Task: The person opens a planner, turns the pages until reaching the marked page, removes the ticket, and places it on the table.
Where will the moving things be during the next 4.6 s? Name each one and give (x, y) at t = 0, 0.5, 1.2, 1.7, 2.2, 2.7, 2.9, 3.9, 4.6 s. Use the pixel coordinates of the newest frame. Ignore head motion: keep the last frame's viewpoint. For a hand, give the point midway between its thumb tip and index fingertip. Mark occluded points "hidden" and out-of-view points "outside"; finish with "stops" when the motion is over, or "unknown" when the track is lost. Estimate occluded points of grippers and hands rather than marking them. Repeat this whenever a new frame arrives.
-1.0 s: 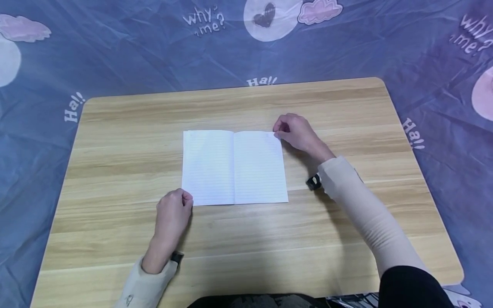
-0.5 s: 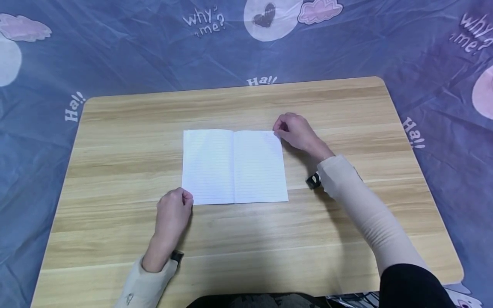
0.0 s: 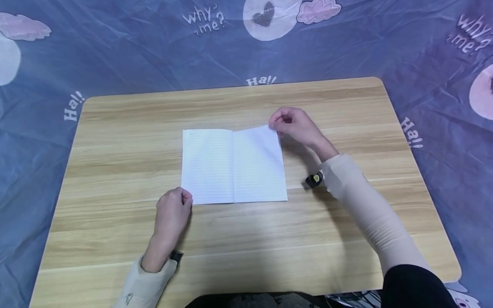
left hand: (191, 201) (192, 201) (229, 188) (241, 188) (207, 189) (190, 192) stops
right hand: (276, 124) (251, 112) (239, 107) (239, 106) (257, 113) (280, 129) (280, 131) unknown

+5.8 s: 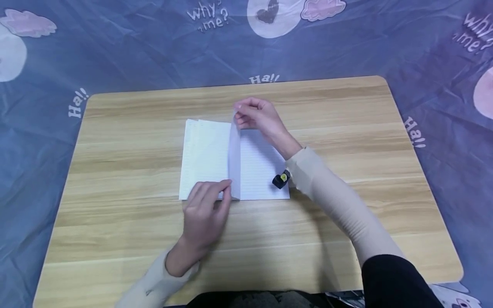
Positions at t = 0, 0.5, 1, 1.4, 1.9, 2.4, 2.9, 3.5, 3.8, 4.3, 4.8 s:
left hand: (230, 186) (192, 191) (193, 194) (195, 197) (195, 197) (195, 196) (195, 194) (261, 191) (263, 189) (236, 185) (196, 189)
right hand: (240, 106) (270, 125) (282, 131) (282, 131) (278, 127) (269, 117) (250, 105) (250, 104) (249, 105) (260, 103) (281, 126)

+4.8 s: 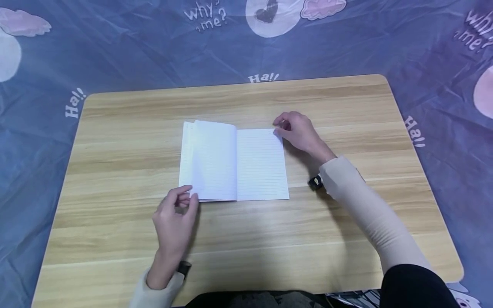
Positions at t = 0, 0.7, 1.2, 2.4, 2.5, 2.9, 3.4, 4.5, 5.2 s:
left hand: (195, 191) (194, 197) (195, 197) (195, 195) (199, 192) (254, 194) (243, 190) (193, 198) (197, 199)
right hand: (280, 126) (280, 131) (281, 130) (249, 109) (248, 108) (248, 105) (248, 106) (280, 130) (281, 131)

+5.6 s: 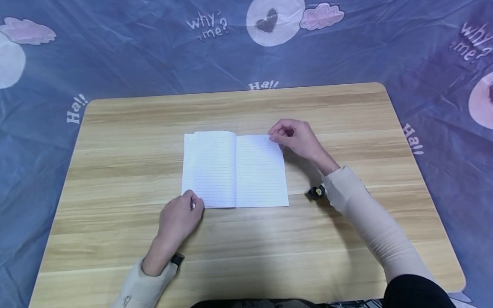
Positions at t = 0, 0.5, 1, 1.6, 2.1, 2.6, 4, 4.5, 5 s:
left hand: (199, 205) (203, 200) (251, 199) (238, 197) (198, 199) (199, 203) (204, 206) (209, 202) (257, 193)
right hand: (275, 135) (257, 121) (249, 113) (254, 113) (275, 133) (279, 138) (253, 121) (248, 113) (246, 112)

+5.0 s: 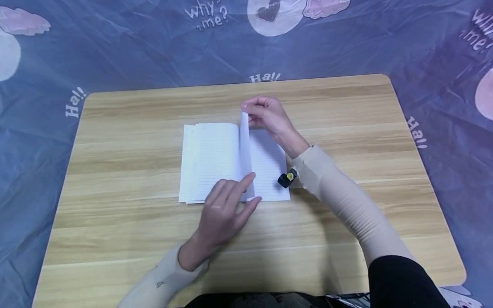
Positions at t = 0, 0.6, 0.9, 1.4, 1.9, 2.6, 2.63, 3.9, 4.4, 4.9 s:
left hand: (259, 189) (216, 185) (202, 190) (207, 195) (209, 194) (209, 194) (209, 194) (254, 189) (209, 187) (201, 194)
right hand: (247, 105) (265, 119) (281, 132) (282, 134) (281, 131) (262, 120) (261, 119) (245, 107) (269, 123) (279, 133)

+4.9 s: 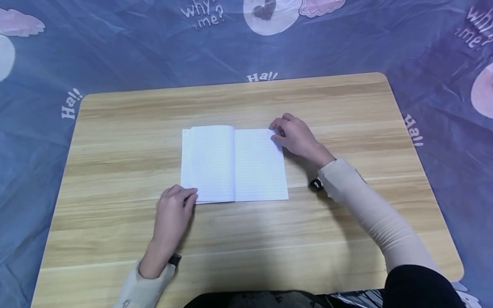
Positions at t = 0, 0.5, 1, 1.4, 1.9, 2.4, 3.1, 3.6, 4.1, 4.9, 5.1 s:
left hand: (199, 194) (203, 200) (205, 200) (205, 200) (205, 199) (205, 198) (221, 184) (234, 192) (204, 193) (205, 201) (205, 202)
right hand: (277, 132) (278, 132) (281, 128) (281, 127) (277, 125) (252, 120) (234, 107) (236, 106) (264, 122) (282, 130) (282, 129)

